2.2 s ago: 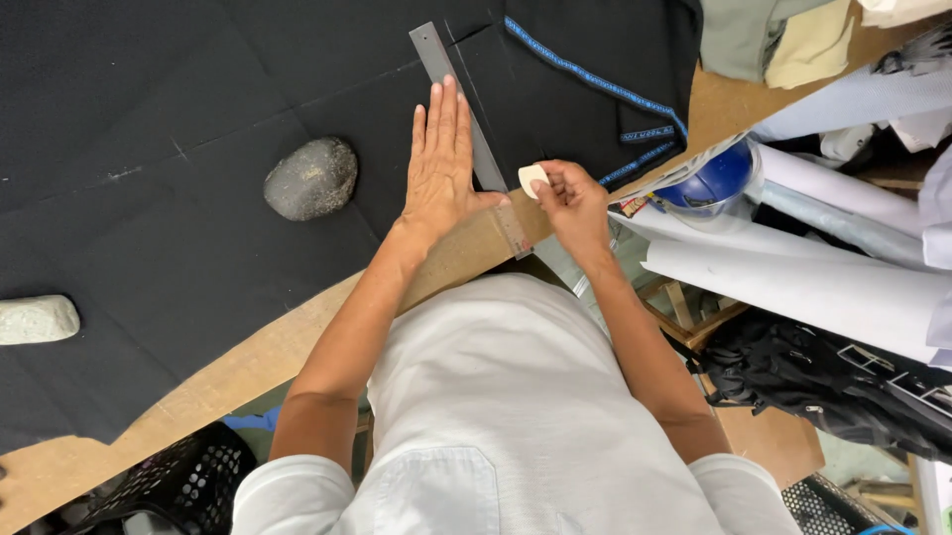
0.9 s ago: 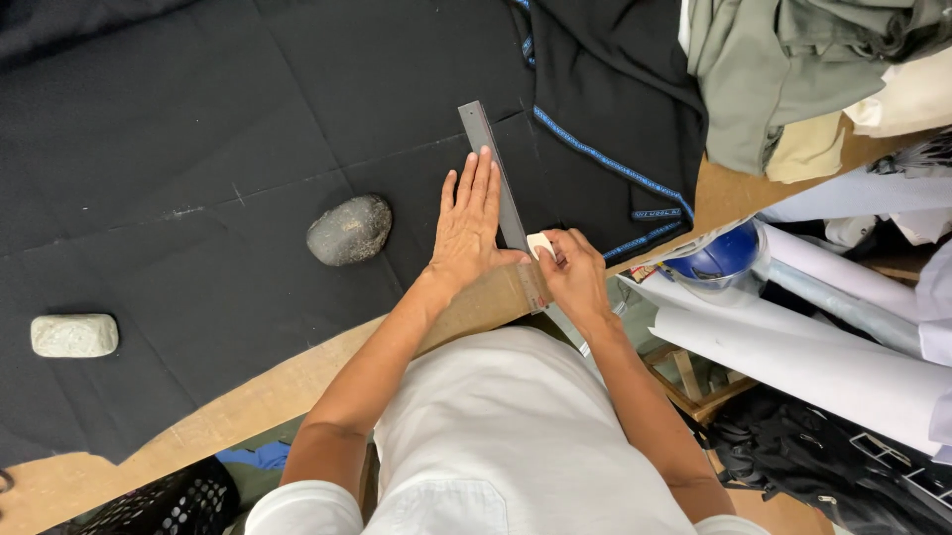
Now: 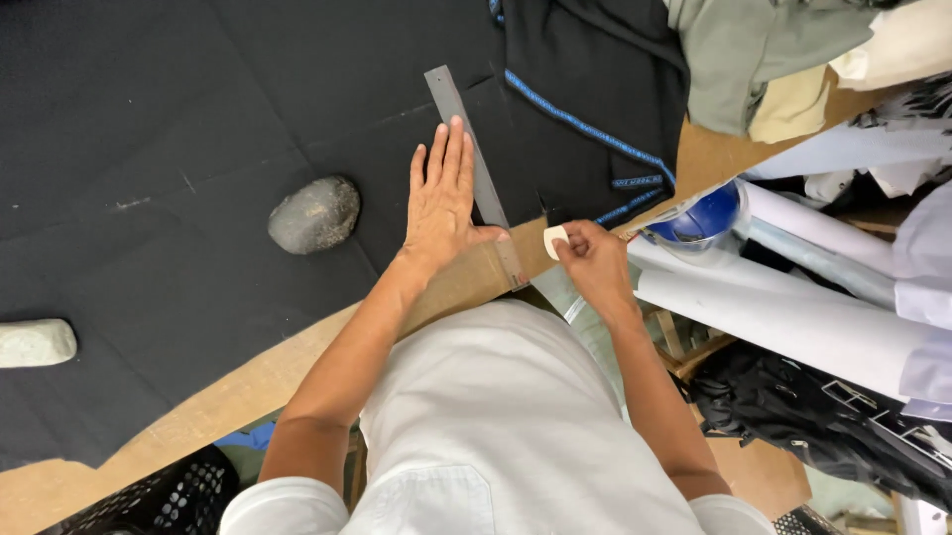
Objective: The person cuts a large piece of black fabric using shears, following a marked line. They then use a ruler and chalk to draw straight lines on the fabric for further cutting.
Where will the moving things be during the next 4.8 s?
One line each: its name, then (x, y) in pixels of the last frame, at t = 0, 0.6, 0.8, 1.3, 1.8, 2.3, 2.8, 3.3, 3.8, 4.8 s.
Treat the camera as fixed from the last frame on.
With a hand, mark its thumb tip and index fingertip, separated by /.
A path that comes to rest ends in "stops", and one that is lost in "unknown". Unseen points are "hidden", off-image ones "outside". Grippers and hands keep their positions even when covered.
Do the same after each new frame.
white tailor's chalk: (555, 241) (515, 153) (517, 174) (470, 90) (515, 158) (559, 221) (553, 213) (568, 216) (577, 219) (543, 206)
left hand: (504, 242)/(469, 137) (503, 242)/(467, 138) (502, 239)/(468, 135) (499, 240)/(466, 138) (499, 240)/(468, 154) (506, 234)/(469, 134) (504, 237)/(470, 135) (531, 217)/(485, 131) (527, 199)/(531, 205) (521, 201)/(520, 203)
right hand: (557, 246)/(560, 233) (509, 164)/(505, 147) (511, 181)/(511, 169) (479, 99)/(474, 87) (509, 158)/(507, 155) (563, 222)/(567, 214) (556, 212)/(557, 205) (569, 215)/(575, 207) (577, 219)/(583, 209) (550, 204)/(549, 193)

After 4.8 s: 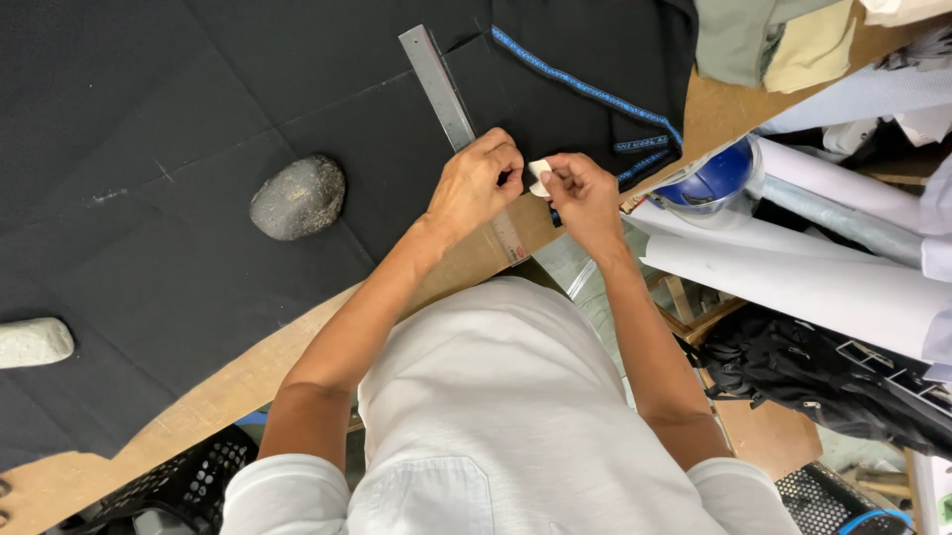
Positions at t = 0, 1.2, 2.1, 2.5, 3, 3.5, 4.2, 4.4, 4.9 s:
white tailor's chalk: (538, 177) (516, 205) (511, 159) (491, 121) (469, 72) (455, 57) (538, 252) (521, 267) (522, 267)
cut black fabric panel: (190, 267) (191, 265) (192, 264) (191, 265) (196, 263) (194, 267) (236, 239) stops
left hand: (515, 173)/(514, 175) (496, 208)/(457, 103) (491, 205)/(456, 103) (490, 207)/(454, 103) (490, 207)/(454, 105) (489, 205)/(455, 109) (492, 197)/(444, 120) (385, 201)/(327, 150) (344, 211)/(284, 164)
right hand: (546, 175)/(545, 162) (523, 193)/(517, 181) (512, 170)/(509, 162) (492, 131)/(490, 127) (471, 83)/(467, 74) (462, 67)/(460, 54) (523, 229)/(535, 221) (504, 248)/(527, 227) (494, 251)/(520, 249)

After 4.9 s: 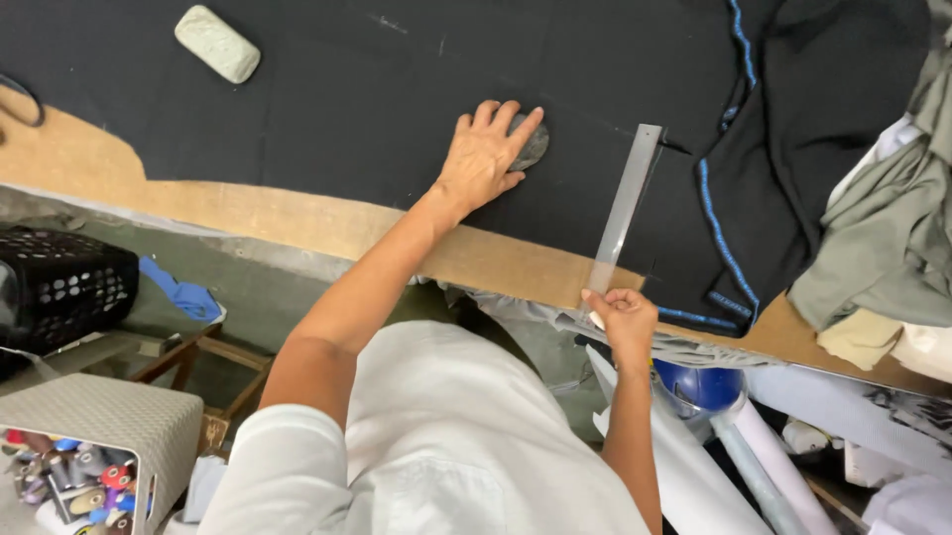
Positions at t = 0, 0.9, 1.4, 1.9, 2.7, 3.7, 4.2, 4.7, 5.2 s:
metal ruler: (622, 213) (398, 111) (396, 115) (396, 124) (397, 121) stops
white tailor's chalk: (597, 318) (385, 233) (429, 219) (398, 202) (406, 208) (403, 205) (546, 275) (433, 219) (402, 215)
dark rounded stone: (512, 140) (324, 62) stops
cut black fabric panel: (384, 113) (384, 113) (384, 113) (384, 113) (384, 113) (384, 113) (384, 113) (319, 132) (308, 120)
left hand: (520, 175)/(537, 111) (335, 92)/(322, 14) (381, 202)/(405, 105) (384, 205)/(406, 104) (376, 204)/(409, 107) (378, 204)/(414, 109) (379, 203)/(415, 109) (384, 202)/(415, 102) (388, 203)/(416, 105)
right hand: (585, 291)/(607, 304) (369, 204)/(391, 203) (426, 213)/(443, 199) (399, 198)/(406, 192) (403, 208)/(411, 200) (399, 201)/(404, 196) (547, 279)/(562, 278) (440, 215)/(435, 216) (410, 212)/(414, 214)

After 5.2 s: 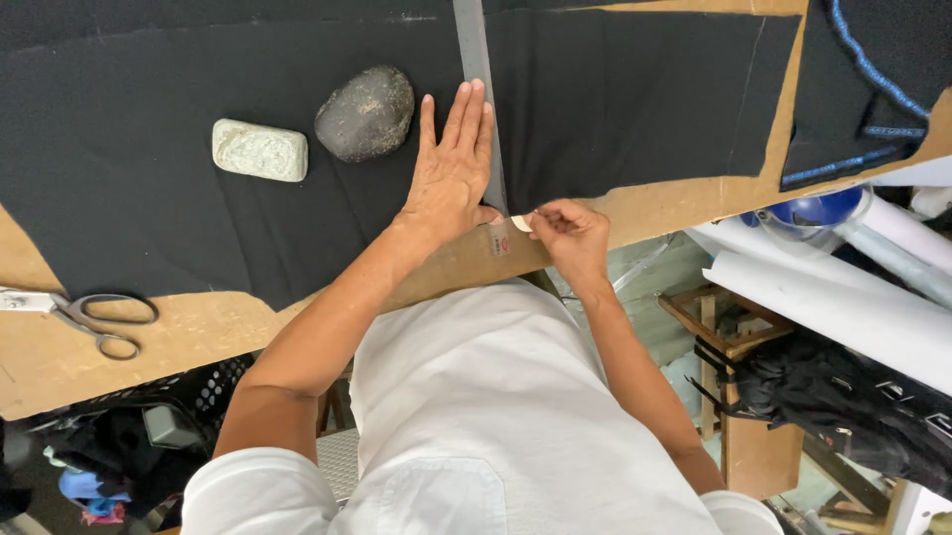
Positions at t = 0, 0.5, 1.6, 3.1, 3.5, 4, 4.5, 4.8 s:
metal ruler: (483, 126) (484, 123) (467, 6) (489, 119) (484, 108) (498, 137) (402, 200) (60, 265)
white tailor's chalk: (522, 223) (635, 161) (520, 27) (568, 279) (661, 209) (642, 223) (665, 125) hidden
cut black fabric panel: (360, 166) (359, 169) (328, 167) (363, 169) (364, 152) stops
left hand: (501, 217)/(490, 103) (495, 225)/(491, 107) (460, 133)/(474, 91) (539, 107)/(504, 101) (476, 116)/(470, 103) (493, 125)/(490, 117) (409, 206)/(407, 191) (57, 220)/(32, 224)
right hand: (527, 215)/(535, 216) (642, 158)/(647, 146) (519, 22)/(526, 6) (541, 276)/(554, 264) (642, 197)/(629, 168) (620, 216)/(602, 203) (678, 72)/(642, 116) outside

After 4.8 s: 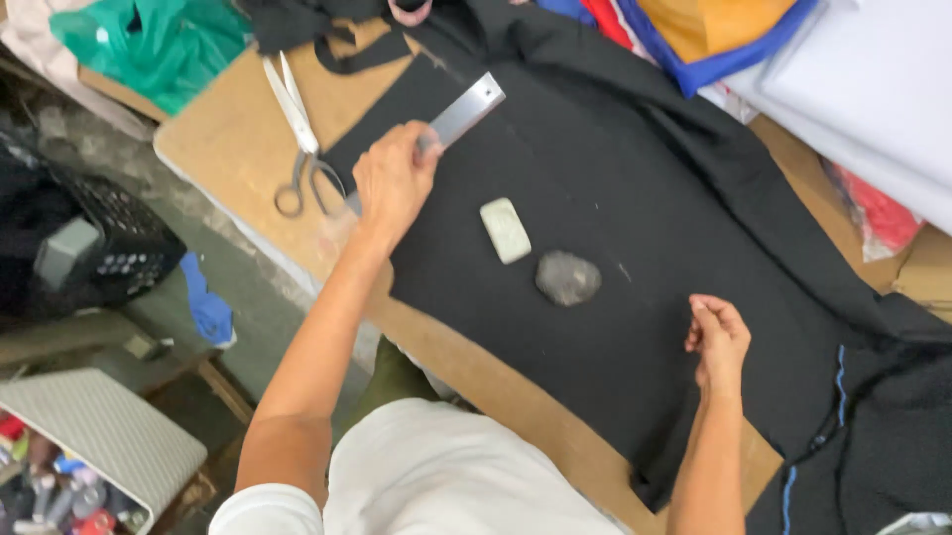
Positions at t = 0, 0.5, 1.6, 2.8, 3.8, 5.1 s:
metal ruler: (409, 163) (432, 45) (440, 123) (478, 164) (479, 164) (469, 170)
white tailor's chalk: hidden hidden (694, 183) (551, 135) (550, 134) (434, 26)
large black fabric with blue selvage: (699, 215) (674, 210) (686, 165) (672, 153) stops
left hand: (435, 152)/(429, 142) (464, 48)/(483, 43) (495, 120)/(485, 85) (534, 184)/(514, 141) (533, 184)/(515, 142) (533, 171)/(509, 134)
right hand: (696, 303)/(695, 299) (650, 178)/(651, 159) (673, 165)/(678, 157) (524, 129)/(524, 109) (522, 129)/(525, 110) (434, 25)/(424, 12)

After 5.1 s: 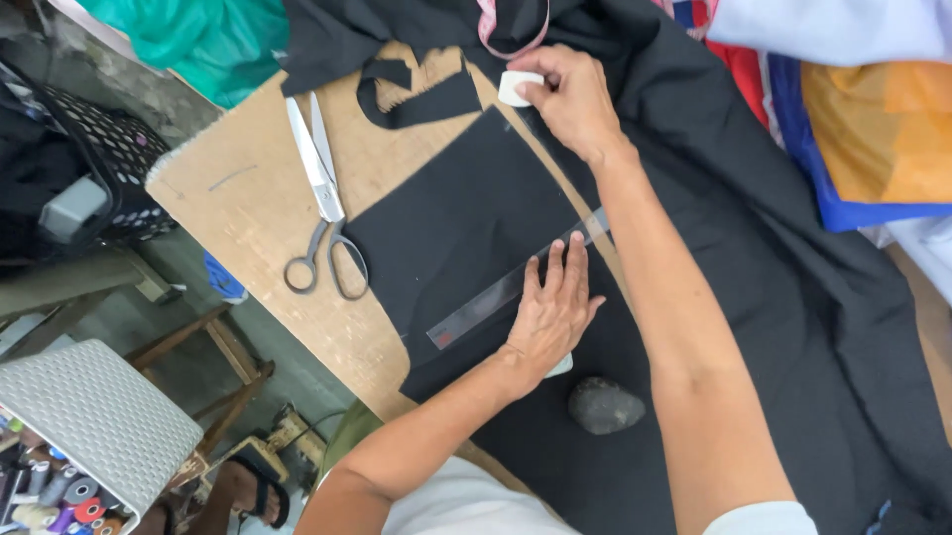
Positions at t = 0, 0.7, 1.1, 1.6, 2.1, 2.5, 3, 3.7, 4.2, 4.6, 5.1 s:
metal ruler: (524, 276) (529, 280) (526, 278) (526, 278) (499, 256) (474, 209) (462, 193) (460, 195) (469, 192) (450, 276) (422, 342)
white tailor's chalk: (519, 88) (589, 208) (592, 210) (590, 210) (553, 157) (499, 93) (499, 98) (495, 109) (548, 78) (593, 291) (495, 382)
left hand: (601, 294)/(583, 247) (605, 295)/(586, 247) (604, 298)/(588, 248) (599, 298)/(586, 252) (579, 276)/(560, 226) (555, 221)/(526, 170) (548, 195)/(520, 141) (550, 197)/(521, 141) (544, 199)/(522, 146) (509, 276)/(506, 245) (314, 271)/(312, 236)
right hand: (519, 86)/(510, 67) (589, 206)/(573, 212) (594, 205)/(579, 213) (589, 210)/(577, 216) (558, 160)/(534, 150) (506, 96)/(480, 88) (505, 104)/(483, 111) (504, 106)/(481, 115) (546, 75)/(542, 63) (589, 290)/(587, 272) (493, 382)/(489, 384)

